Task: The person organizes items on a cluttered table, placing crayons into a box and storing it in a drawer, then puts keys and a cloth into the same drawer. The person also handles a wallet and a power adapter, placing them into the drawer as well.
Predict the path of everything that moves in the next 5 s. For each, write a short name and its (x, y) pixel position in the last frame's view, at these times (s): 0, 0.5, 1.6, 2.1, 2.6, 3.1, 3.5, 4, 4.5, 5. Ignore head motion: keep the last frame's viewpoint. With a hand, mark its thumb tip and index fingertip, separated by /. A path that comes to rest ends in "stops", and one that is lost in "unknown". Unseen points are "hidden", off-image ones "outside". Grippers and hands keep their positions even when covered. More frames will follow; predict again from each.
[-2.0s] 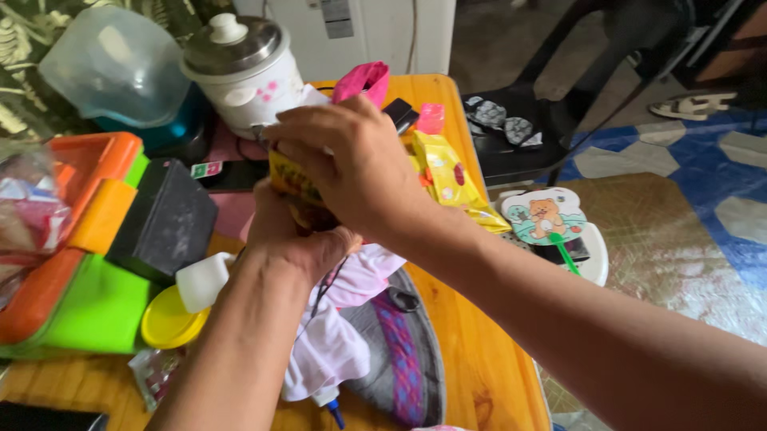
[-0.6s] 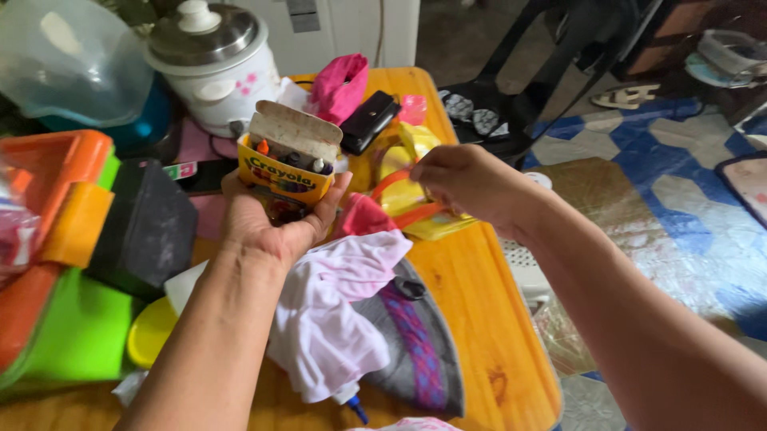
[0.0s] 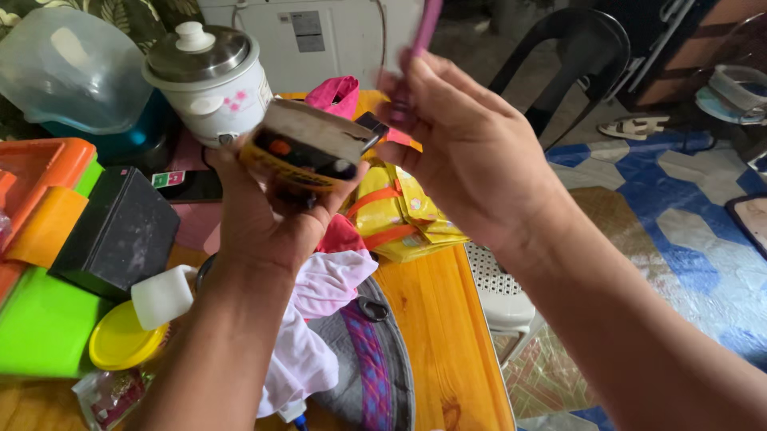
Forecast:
yellow Crayola crayon box: (304, 162) (304, 166) (260, 203) (343, 185) (329, 227) (309, 226) (306, 210) (309, 208) (305, 255) (335, 248)
purple crayon: (422, 36) (342, 82) hidden hidden hidden hidden hidden hidden hidden hidden
black crayon: hidden hidden hidden (285, 219) hidden hidden hidden (234, 157) hidden hidden
left hand: (213, 142)/(275, 120) (265, 134)/(308, 122) (248, 176)/(283, 171) (273, 192)/(294, 192) (289, 142)/(309, 133) (278, 199)/(285, 203) (261, 179)/(254, 180) (230, 158)/(222, 168) (306, 197)/(287, 192) (343, 221)/(313, 230)
right hand: (428, 72)/(406, 71) (325, 118)/(350, 115) (226, 227)/(240, 179) (350, 171)/(362, 168) (320, 220)/(325, 204) (303, 215)/(309, 199) (307, 198)/(315, 192) (308, 191)/(331, 173) (303, 227)/(294, 200) (333, 221)/(315, 207)

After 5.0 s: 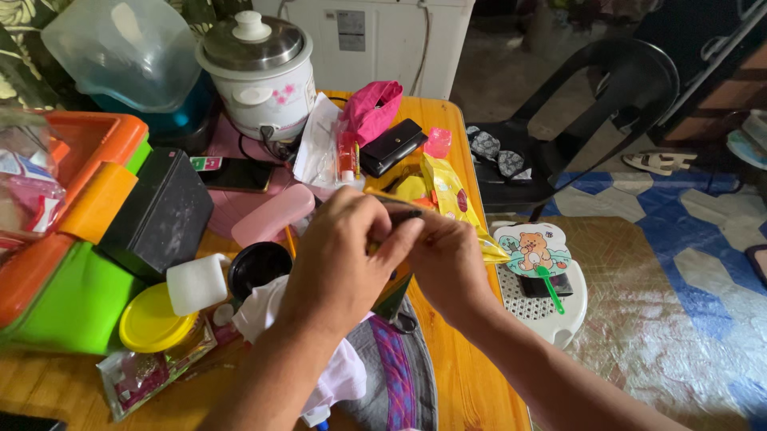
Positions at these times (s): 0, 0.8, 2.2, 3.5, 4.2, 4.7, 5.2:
yellow Crayola crayon box: (393, 257) (367, 274) (337, 251) (398, 246) (388, 270) (331, 252) (317, 274)
black crayon: hidden hidden (399, 192) (439, 195) hidden hidden hidden
left hand: (409, 233)/(376, 238) (382, 315)/(346, 234) (354, 274)/(325, 214) (416, 272)/(395, 203) (403, 313)/(370, 214) (366, 284)/(326, 197) (316, 257)/(310, 211)
right hand: (394, 230)/(378, 215) (379, 248)/(371, 237) (395, 193)/(405, 202) (431, 210)/(448, 197) (383, 208)/(382, 220) (339, 221)/(336, 222) (342, 201)/(328, 221)

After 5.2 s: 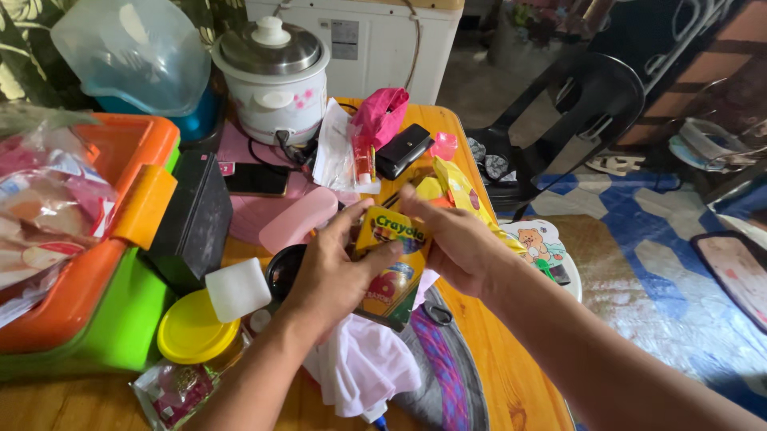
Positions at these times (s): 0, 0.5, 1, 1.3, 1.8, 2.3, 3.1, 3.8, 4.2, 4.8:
yellow Crayola crayon box: (391, 263) (398, 283) (595, 296) outside outside outside outside outside hidden hidden
left hand: (398, 246)/(379, 205) (405, 240)/(408, 234) (629, 254)/(598, 227) outside outside outside outside outside unknown
right hand: (411, 195)/(392, 215) (421, 202)/(407, 196) (636, 247)/(622, 242) outside outside outside outside unknown

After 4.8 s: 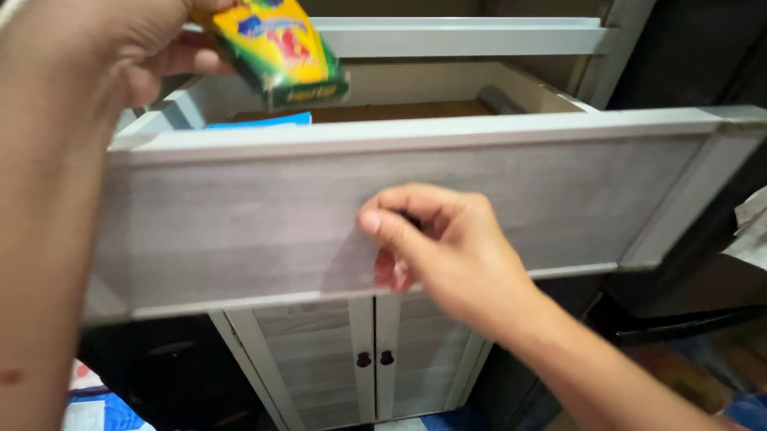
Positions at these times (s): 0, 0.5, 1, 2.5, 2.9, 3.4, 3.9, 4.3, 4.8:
yellow Crayola crayon box: (278, 48) (451, 104) (438, 137) hidden hidden hidden hidden hidden hidden
large gray drawer: (401, 215) (385, 213) (313, 213) (436, 160) (418, 167) (369, 162) (215, 235) hidden hidden
left hand: outside (438, 75)/(422, 83) (442, 86)/(427, 98) (376, 161)/(378, 52) (359, 168)/(359, 65) (335, 146)/(282, 77) (14, 336)/outside outside unknown
right hand: (374, 217)/(365, 222) (372, 223)/(351, 200) (508, 86)/(475, 79) (455, 141)/(504, 72) (415, 182)/(475, 113) (368, 167)/(383, 152) outside outside unknown

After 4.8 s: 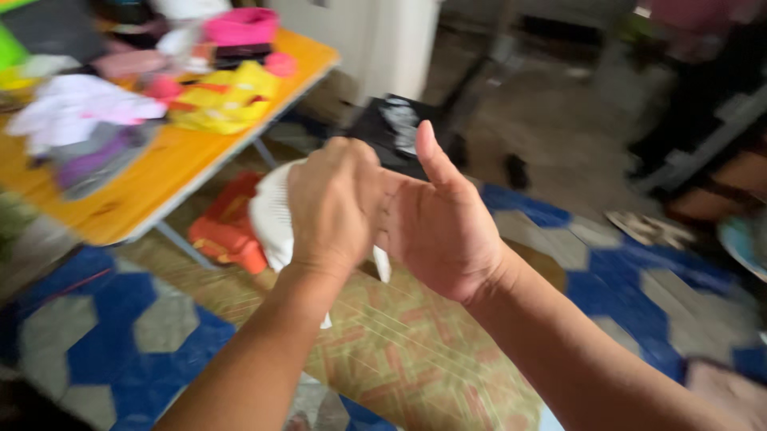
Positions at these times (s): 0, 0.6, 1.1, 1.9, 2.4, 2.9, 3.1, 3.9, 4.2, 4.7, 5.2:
pale pink-white cloth: (81, 110) (81, 110) (81, 110) (112, 110) (77, 83) stops
beaded string bracelet: hidden hidden hidden (5, 94) (8, 58) (12, 17) outside outside outside outside outside
left hand: (365, 159)/(362, 174) outside (33, 117)/(19, 110) (80, 102)/(92, 104) (47, 113)/(45, 109) (6, 6)/(11, 13) outside outside outside/(91, 21) outside outside
right hand: (430, 127)/(337, 172) (40, 99)/(49, 125) (106, 67)/(97, 78) (107, 88)/(122, 101) (88, 62)/(114, 48) (31, 19)/(36, 33) (51, 9)/(45, 20) (44, 2)/(43, 16) (72, 13)/(78, 27) (128, 6)/(136, 13) outside

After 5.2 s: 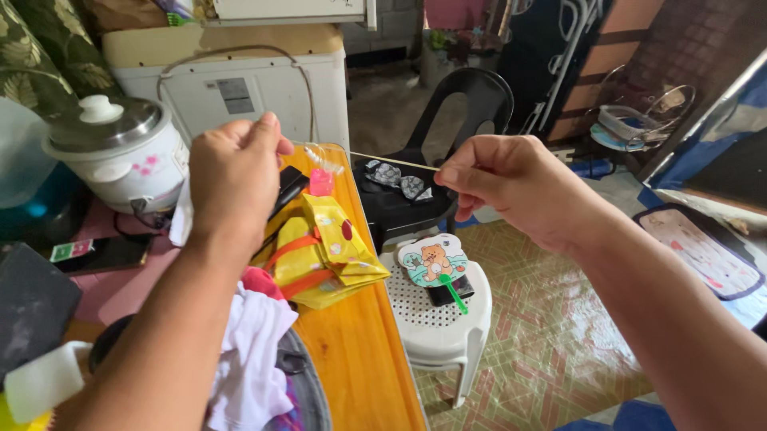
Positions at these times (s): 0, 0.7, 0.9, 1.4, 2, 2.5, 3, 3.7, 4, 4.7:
beaded string bracelet: (336, 158) (414, 293) (534, 292) outside outside outside outside outside outside outside
left hand: (271, 118)/(285, 151) (357, 194)/(370, 202) (544, 300)/(535, 263) outside outside outside outside outside outside outside
right hand: (441, 176)/(442, 186) (504, 200)/(486, 209) (607, 211)/(584, 218) outside outside outside outside outside outside outside

